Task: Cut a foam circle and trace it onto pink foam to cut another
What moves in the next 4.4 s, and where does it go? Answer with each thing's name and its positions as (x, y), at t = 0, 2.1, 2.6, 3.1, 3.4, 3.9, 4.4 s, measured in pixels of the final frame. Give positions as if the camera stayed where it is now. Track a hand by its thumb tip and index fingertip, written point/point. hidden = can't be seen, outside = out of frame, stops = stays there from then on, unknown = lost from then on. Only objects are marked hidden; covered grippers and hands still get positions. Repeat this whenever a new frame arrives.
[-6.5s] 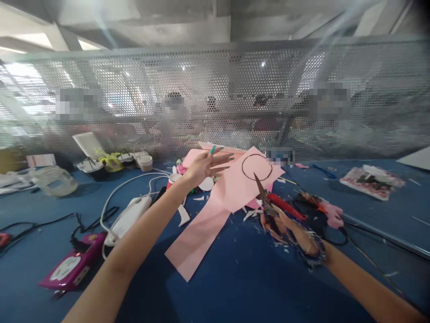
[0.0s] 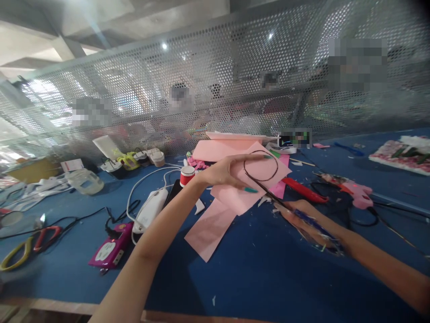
long pink foam strip: (227, 202) (229, 208) (231, 210) (234, 210) (247, 204) stops
large blue-handled scissors: (290, 211) (287, 215) (287, 216) (292, 202) (300, 186) (304, 193) hidden
small pink foam piece with traced circle: hidden hidden hidden (263, 181) (231, 144) (240, 166) (233, 170)
left hand: (253, 191)/(271, 159) (257, 198)/(272, 181) (257, 199)/(274, 181) (257, 196)/(265, 174) (231, 149)/(227, 141) (237, 166)/(233, 163) (233, 177)/(225, 166)
right hand: (279, 211)/(279, 222) (277, 208)/(280, 222) (277, 206)/(281, 221) (289, 192)/(291, 212) (309, 184)/(292, 199) (310, 174)/(307, 198) unknown

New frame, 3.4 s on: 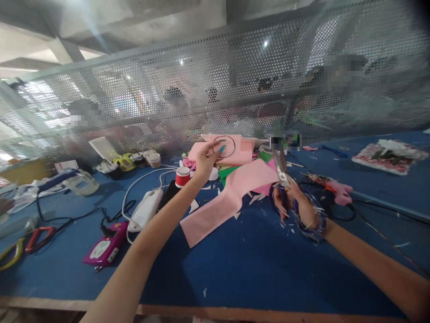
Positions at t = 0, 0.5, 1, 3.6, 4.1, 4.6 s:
large blue-handled scissors: (286, 184) (289, 190) hidden hidden hidden (273, 205)
small pink foam piece with traced circle: (224, 146) (233, 167) (226, 170) (235, 187) stops
left hand: (224, 150)/(221, 143) (230, 167)/(227, 164) (226, 177)/(219, 166) (239, 194)/(231, 183) stops
right hand: (292, 182)/(279, 197) (294, 173)/(290, 194) unknown

